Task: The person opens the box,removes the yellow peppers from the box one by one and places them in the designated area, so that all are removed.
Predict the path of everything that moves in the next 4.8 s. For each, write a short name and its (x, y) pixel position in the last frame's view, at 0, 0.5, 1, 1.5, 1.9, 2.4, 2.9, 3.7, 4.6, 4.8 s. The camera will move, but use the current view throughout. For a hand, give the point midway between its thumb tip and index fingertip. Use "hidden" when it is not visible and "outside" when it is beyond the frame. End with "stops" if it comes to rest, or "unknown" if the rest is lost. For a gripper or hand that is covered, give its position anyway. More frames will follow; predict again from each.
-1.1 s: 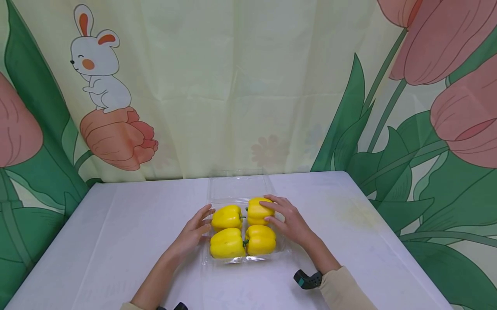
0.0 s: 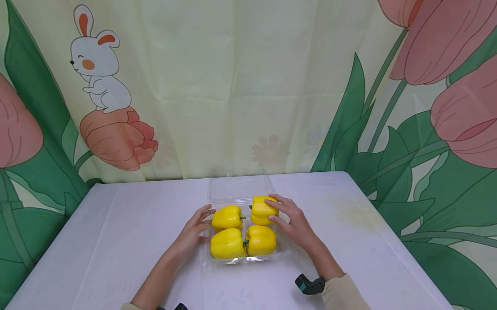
yellow bell pepper: (265, 210) (268, 210) (270, 209) (274, 207) (277, 205) (281, 203) (284, 201) (291, 200) (295, 201) (295, 202)
right hand: (269, 210) (272, 209) (275, 209) (280, 206) (283, 204) (288, 201) (290, 200) (297, 198) (300, 199) (301, 200)

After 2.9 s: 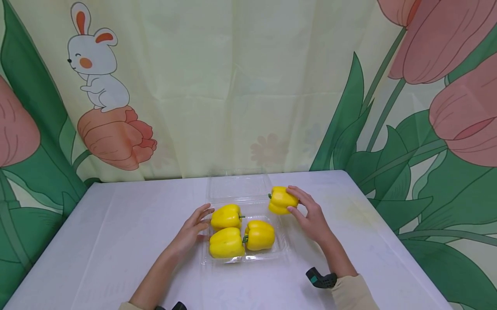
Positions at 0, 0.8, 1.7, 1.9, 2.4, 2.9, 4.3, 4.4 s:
yellow bell pepper: (283, 201) (290, 199) (294, 201) (295, 201) (295, 202) (296, 204) (293, 208) (293, 209)
right hand: (290, 199) (296, 197) (300, 198) (300, 199) (301, 200) (300, 201) (298, 207) (298, 206)

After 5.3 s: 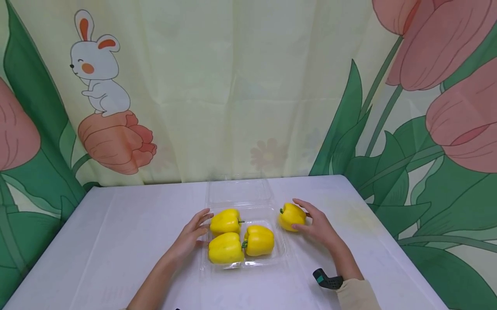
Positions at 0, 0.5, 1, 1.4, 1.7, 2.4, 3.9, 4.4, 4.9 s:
right hand: (294, 213) (294, 213) (290, 209) (288, 210) (287, 210) (280, 214) (269, 226) (265, 230) (261, 234)

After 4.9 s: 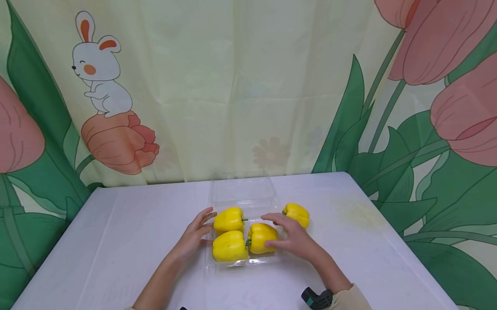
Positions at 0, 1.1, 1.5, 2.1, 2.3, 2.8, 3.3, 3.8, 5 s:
yellow bell pepper: (263, 239) (262, 239) (263, 238) (264, 238) (265, 237) (265, 235) (266, 234) (267, 232) (274, 227)

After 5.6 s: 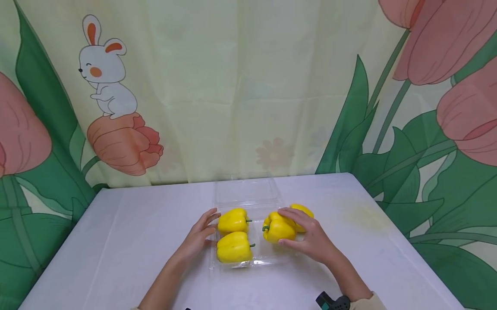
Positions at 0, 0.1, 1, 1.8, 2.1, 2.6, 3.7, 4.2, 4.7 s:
yellow bell pepper: (280, 227) (280, 227) (286, 227) (290, 226) (293, 226) (296, 226) (304, 227) (307, 227) (309, 228)
right hand: (280, 227) (281, 227) (286, 227) (291, 227) (293, 227) (296, 226) (305, 225) (308, 226) (311, 226)

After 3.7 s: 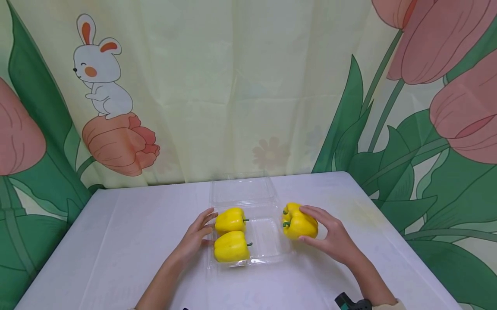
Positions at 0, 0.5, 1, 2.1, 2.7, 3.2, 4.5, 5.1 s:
yellow bell pepper: (301, 226) (304, 226) (305, 226) hidden (310, 230) (308, 233) (306, 236) (304, 236)

